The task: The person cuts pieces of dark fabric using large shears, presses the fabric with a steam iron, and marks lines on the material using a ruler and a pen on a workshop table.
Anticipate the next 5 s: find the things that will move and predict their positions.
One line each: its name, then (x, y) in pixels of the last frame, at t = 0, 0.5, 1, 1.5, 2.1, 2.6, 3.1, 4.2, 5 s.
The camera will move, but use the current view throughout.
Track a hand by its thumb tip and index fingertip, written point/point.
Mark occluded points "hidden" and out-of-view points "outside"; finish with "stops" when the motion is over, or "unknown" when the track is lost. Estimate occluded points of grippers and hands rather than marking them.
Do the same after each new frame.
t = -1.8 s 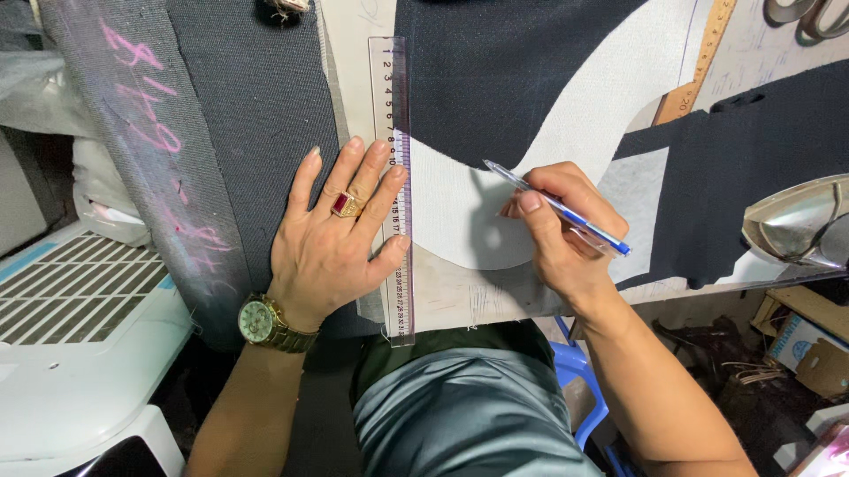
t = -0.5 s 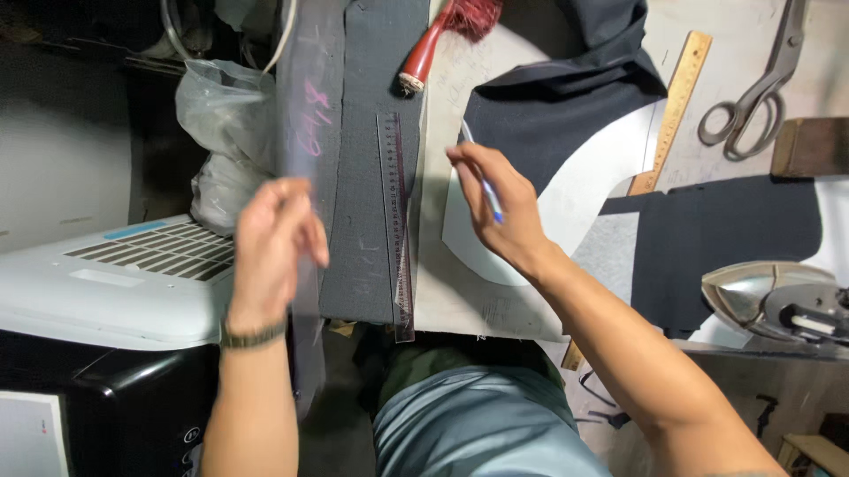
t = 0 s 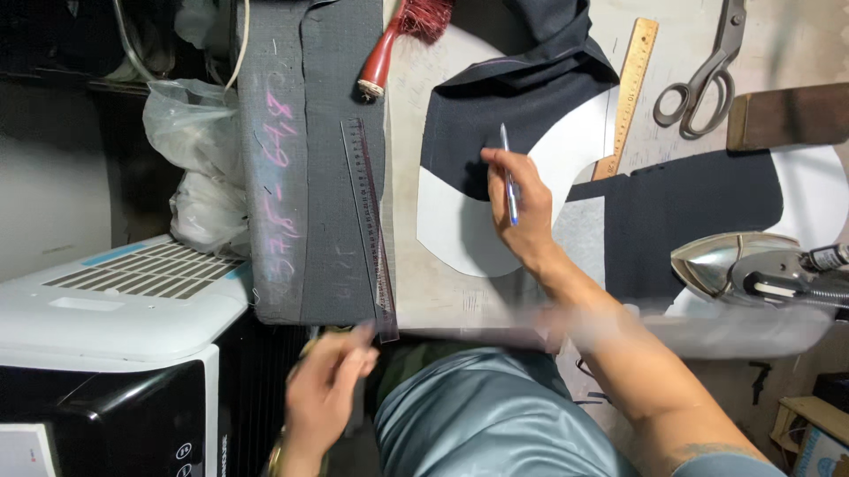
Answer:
short clear plastic ruler: (370, 229) (370, 229) (370, 229) (370, 229) (370, 229) (370, 229) (368, 221) (425, 232) (422, 214)
blue ballpoint pen: (509, 176) (463, 226) (463, 226) (463, 226) (463, 226) (463, 226) (463, 226) (498, 226) (453, 236)
long translucent curved ruler: (584, 329) (446, 151) (481, 184) (481, 184) (481, 184) (481, 184) (481, 184) (481, 184) (404, 189)
dark fabric piece with white and grey interfacing: (690, 212) (690, 212) (659, 204) (658, 224) (664, 236) (669, 223) stops
metal steam iron: (759, 276) (759, 276) (728, 265) (714, 264) (690, 293) (682, 301) (743, 307) (722, 311) (722, 311)
left hand: (356, 353)/(367, 347) (429, 212)/(421, 192) (628, 314)/(659, 282) (574, 290)/(563, 277) (540, 308)/(542, 299) (467, 295)/(469, 281) (379, 261)/(359, 254) (427, 272)/(425, 253) (392, 224)/(376, 221)
right hand: (497, 171)/(490, 154) (663, 266)/(646, 245) (754, 310)/(790, 269) (754, 308)/(782, 287) (734, 345)/(768, 327) (710, 358)/(773, 346) (696, 322)/(701, 313) (505, 217)/(501, 194) (445, 247)/(455, 230)

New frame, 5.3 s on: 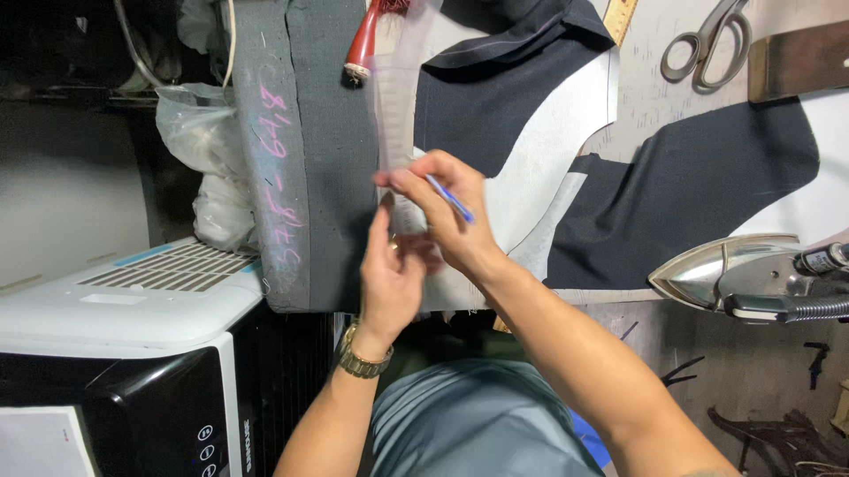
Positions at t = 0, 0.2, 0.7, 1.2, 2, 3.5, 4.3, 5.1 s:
short clear plastic ruler: (401, 166) (277, 144) (295, 152) stops
blue ballpoint pen: (446, 195) (443, 161) (480, 151) (467, 233) (453, 261) stops
long translucent curved ruler: (398, 152) (396, 153) (401, 157) (425, 172) (412, 166) (418, 166) (413, 168) (412, 171)
left hand: (416, 250)/(386, 202) (314, 182)/(288, 142) (405, 215)/(395, 203) (429, 208)/(424, 163) (421, 179)/(411, 136) (424, 184)/(419, 140) stops
right hand: (388, 175)/(395, 183) (424, 156)/(426, 153) (460, 139)/(462, 140) (444, 225)/(452, 218) (417, 277)/(440, 252) (419, 268)/(439, 252) (413, 278)/(439, 251) (415, 276)/(439, 252)

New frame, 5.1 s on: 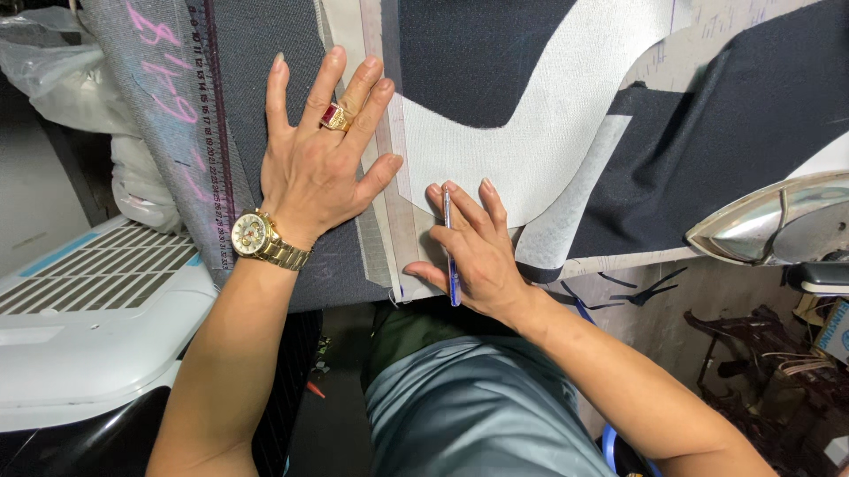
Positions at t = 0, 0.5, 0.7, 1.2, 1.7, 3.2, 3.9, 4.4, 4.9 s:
blue ballpoint pen: (451, 246) (450, 246) (451, 245) (451, 245) (451, 246) (450, 132) (447, 258) (447, 205) (490, 281)
long translucent curved ruler: (389, 139) (391, 137) (390, 134) (390, 137) (389, 138) (388, 131) (388, 132) (385, 134) (321, 150)
left hand: (403, 154)/(391, 82) (402, 153)/(391, 84) (403, 152)/(390, 84) (402, 152)/(391, 83) (401, 153)/(390, 81) (408, 196)/(390, 80) (408, 194)/(391, 79) (405, 196)/(389, 80) (336, 200)/(315, 183)
right hand: (406, 269)/(433, 237) (406, 270)/(432, 238) (406, 268)/(433, 236) (405, 268)/(432, 237) (406, 269)/(432, 237) (422, 131)/(414, 122) (420, 256)/(422, 244) (453, 222)/(445, 229) (474, 276)/(466, 256)

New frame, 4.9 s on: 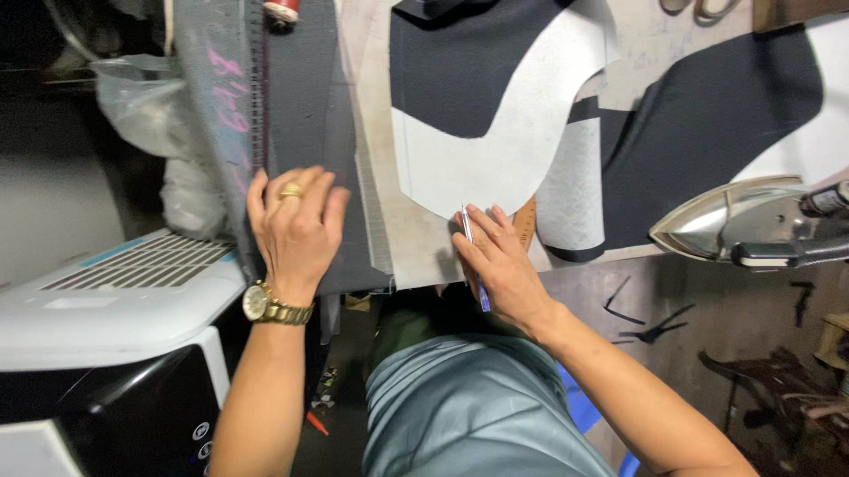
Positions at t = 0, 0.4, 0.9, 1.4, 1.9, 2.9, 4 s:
short clear plastic ruler: (255, 126) (256, 127) (424, 189) (441, 191) (403, 187) (451, 196) (456, 191)
blue ballpoint pen: (474, 260) (458, 263) (514, 290) (523, 292) (531, 267) (518, 257) (504, 254)
long translucent curved ruler: (338, 146) (367, 150) stops
left hand: (348, 189)/(333, 174) (262, 160)/(241, 164) (420, 243)/(417, 230) (441, 237)/(425, 229) (424, 249)/(414, 199) (459, 262)/(455, 212) (462, 250)/(458, 203)
right hand: (460, 256)/(453, 237) (445, 260)/(429, 239) (502, 286)/(492, 269) (503, 289)/(495, 275) (514, 262)/(510, 248) (498, 240)/(496, 239) (476, 248)/(474, 242)

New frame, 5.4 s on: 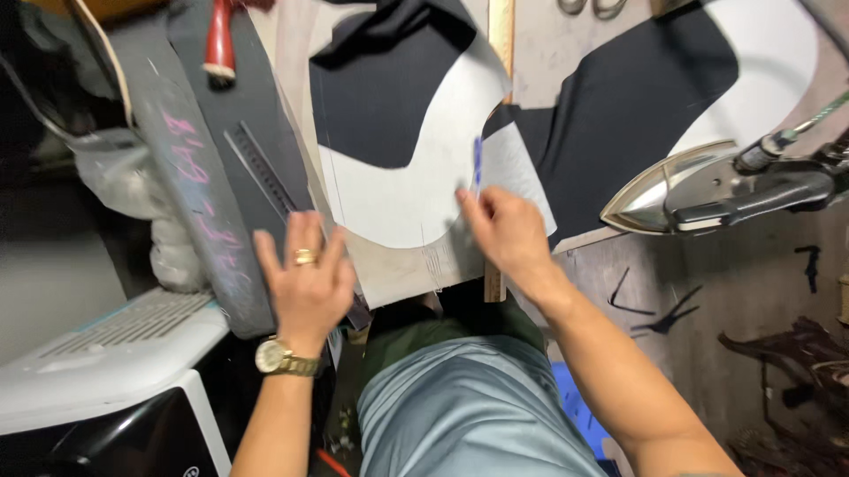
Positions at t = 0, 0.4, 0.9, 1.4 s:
short clear plastic ruler: (295, 223) (294, 245) hidden hidden
blue ballpoint pen: (478, 170) outside hidden hidden
dark fabric piece with curved white interfacing: (398, 119) (394, 70) (559, 378) outside
left hand: (349, 256)/(345, 225) (364, 194)/(365, 198) unknown
right hand: (461, 195)/(483, 219) (486, 29)/(502, 62) (430, 371)/(521, 236) outside

